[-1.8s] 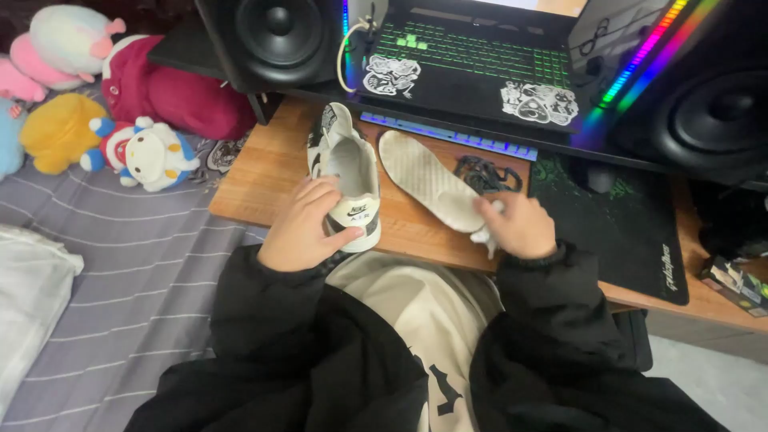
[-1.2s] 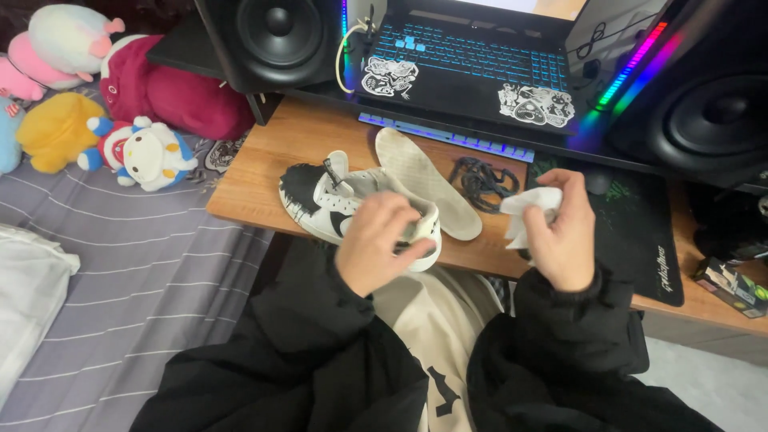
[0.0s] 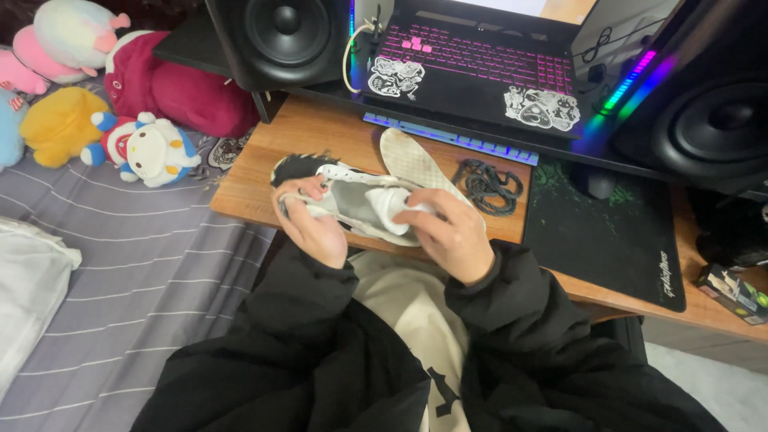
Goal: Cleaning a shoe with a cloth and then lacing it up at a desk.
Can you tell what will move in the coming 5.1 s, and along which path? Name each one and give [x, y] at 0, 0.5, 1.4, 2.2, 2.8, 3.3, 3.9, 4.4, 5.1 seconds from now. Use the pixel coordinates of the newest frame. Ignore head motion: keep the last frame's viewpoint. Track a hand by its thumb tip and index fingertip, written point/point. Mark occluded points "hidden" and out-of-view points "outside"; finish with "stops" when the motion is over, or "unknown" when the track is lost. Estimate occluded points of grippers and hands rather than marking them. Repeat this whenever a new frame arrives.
left hand: [289, 196]/[303, 199] [321, 199]/[318, 213] [369, 235]/[343, 215] [381, 239]/[351, 221] [387, 242]/[353, 221] [391, 251]/[358, 227] [395, 254]/[361, 227] [393, 246]/[359, 219] [386, 238]/[362, 220]
right hand: [418, 213]/[397, 220] [404, 219]/[398, 214] [354, 231]/[371, 212] [372, 218]/[360, 217] [406, 231]/[405, 233] [375, 222]/[372, 226] [375, 242]/[372, 222] [376, 217]/[367, 206] [402, 238]/[399, 235]

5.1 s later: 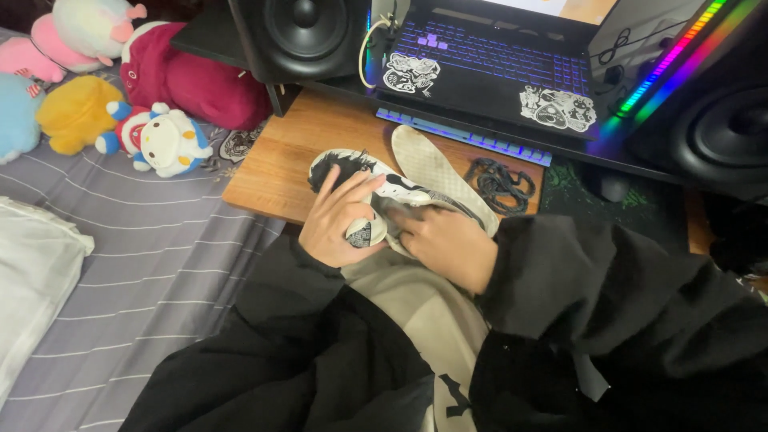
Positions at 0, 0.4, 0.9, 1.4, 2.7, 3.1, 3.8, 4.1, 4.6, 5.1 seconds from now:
left hand: [395, 237]/[373, 218] [396, 231]/[373, 217] [388, 226]/[372, 212] [392, 232]/[373, 205] [405, 227]/[376, 210] [404, 231]/[369, 205] [405, 230]/[371, 204] stops
right hand: [411, 237]/[409, 234] [383, 228]/[384, 222] [384, 212]/[375, 207] [412, 221]/[409, 225] [386, 192]/[380, 192] [392, 218]/[387, 205] [381, 197]/[378, 193] [408, 215]/[414, 226] [386, 229]/[382, 195] [444, 220]/[446, 227]

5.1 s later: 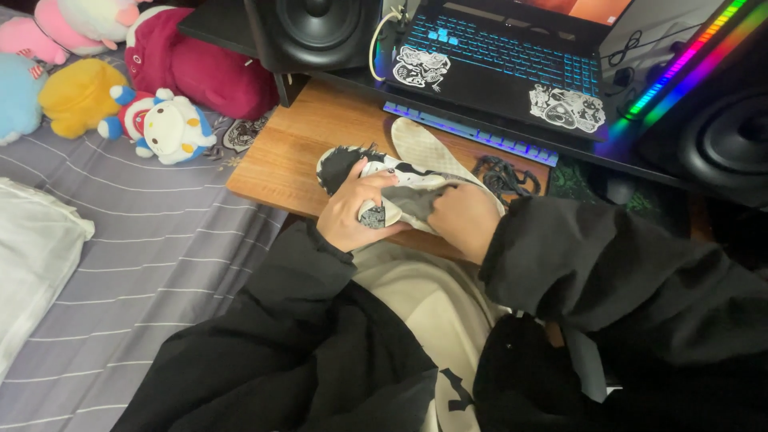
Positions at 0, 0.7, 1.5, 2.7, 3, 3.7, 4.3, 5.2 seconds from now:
left hand: [415, 221]/[382, 209] [413, 224]/[383, 214] [413, 227]/[382, 215] [418, 225]/[388, 217] stops
right hand: [451, 217]/[452, 224] [417, 218]/[418, 222] [406, 203]/[391, 201] [414, 205]/[393, 204] [394, 194]/[387, 190] [449, 217]/[451, 225] [469, 220]/[472, 225] [416, 223]/[400, 207]

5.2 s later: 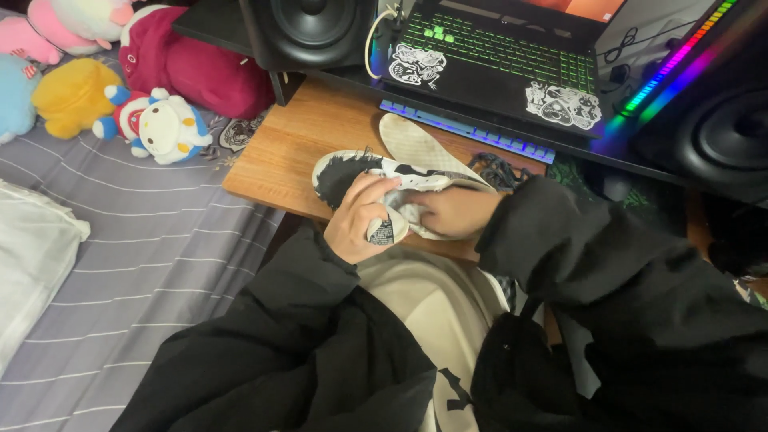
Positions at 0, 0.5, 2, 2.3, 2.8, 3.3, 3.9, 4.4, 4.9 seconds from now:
white cleaning cloth: [412, 214] hidden hidden hidden hidden hidden hidden hidden [412, 191]
right hand: [414, 218]/[398, 203] [391, 212]/[384, 200] [447, 199]/[448, 211] [457, 195]/[456, 207] [415, 205]/[394, 203] [422, 208]/[411, 204] [416, 208]/[395, 204] [435, 213]/[435, 215] [436, 213]/[431, 212]

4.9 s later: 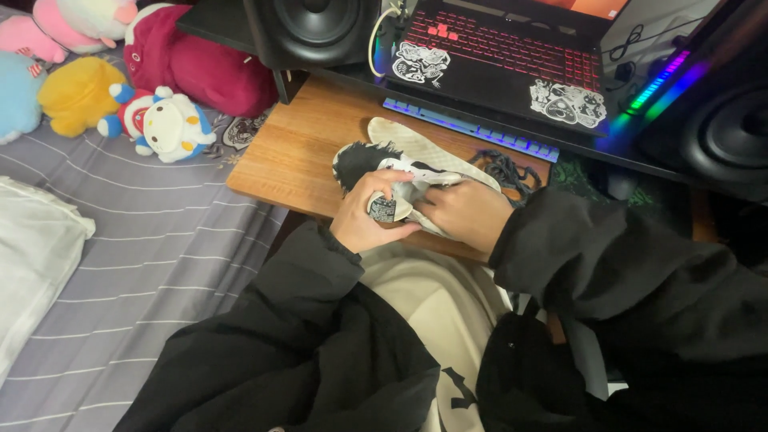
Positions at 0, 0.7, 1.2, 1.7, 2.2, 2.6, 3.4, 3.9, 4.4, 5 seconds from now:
right hand: [438, 212]/[433, 211] [417, 202]/[403, 194] [429, 207]/[428, 213] [424, 195]/[412, 198] [444, 204]/[446, 211] [432, 198]/[414, 180] [431, 197]/[434, 205] [462, 210]/[463, 215] [464, 210]/[469, 216] [437, 208]/[440, 214]

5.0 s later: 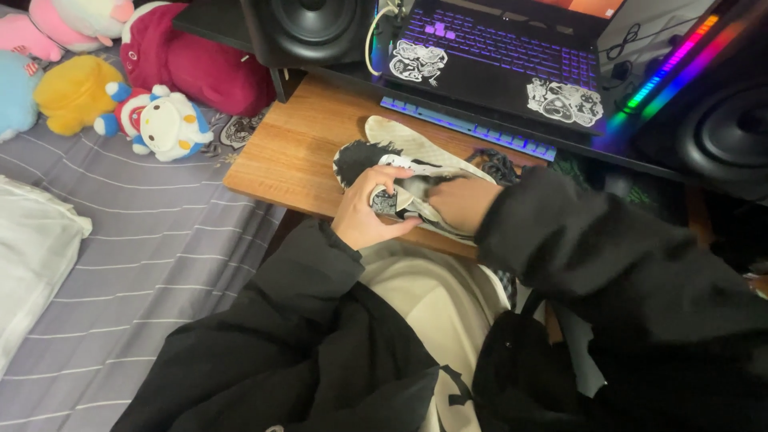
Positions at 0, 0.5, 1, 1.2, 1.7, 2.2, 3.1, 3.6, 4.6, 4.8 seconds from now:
black and white sneaker: [414, 191] [408, 188] [407, 188] [405, 189] [406, 191] [409, 190] [398, 202] [392, 201] stops
beige insole: [431, 150] [431, 150] [431, 150] [431, 150] [431, 150] [431, 150] [431, 150] [431, 150] [502, 161] [509, 165]
left hand: [421, 220]/[388, 199] [421, 219]/[390, 199] [418, 226]/[386, 202] [418, 223]/[387, 200] [417, 221]/[387, 197] [417, 220]/[387, 198] [386, 208]/[357, 183] [386, 174]/[355, 169] [359, 154]/[343, 146] [359, 157]/[343, 148]
right hand: [432, 206]/[436, 212] [408, 192]/[400, 187] [407, 210]/[407, 201] [409, 194]/[399, 189] [435, 201]/[442, 214] [450, 205]/[460, 211] [573, 213]/[588, 224] [562, 212]/[577, 187] [522, 208]/[536, 150] [540, 209]/[547, 148]

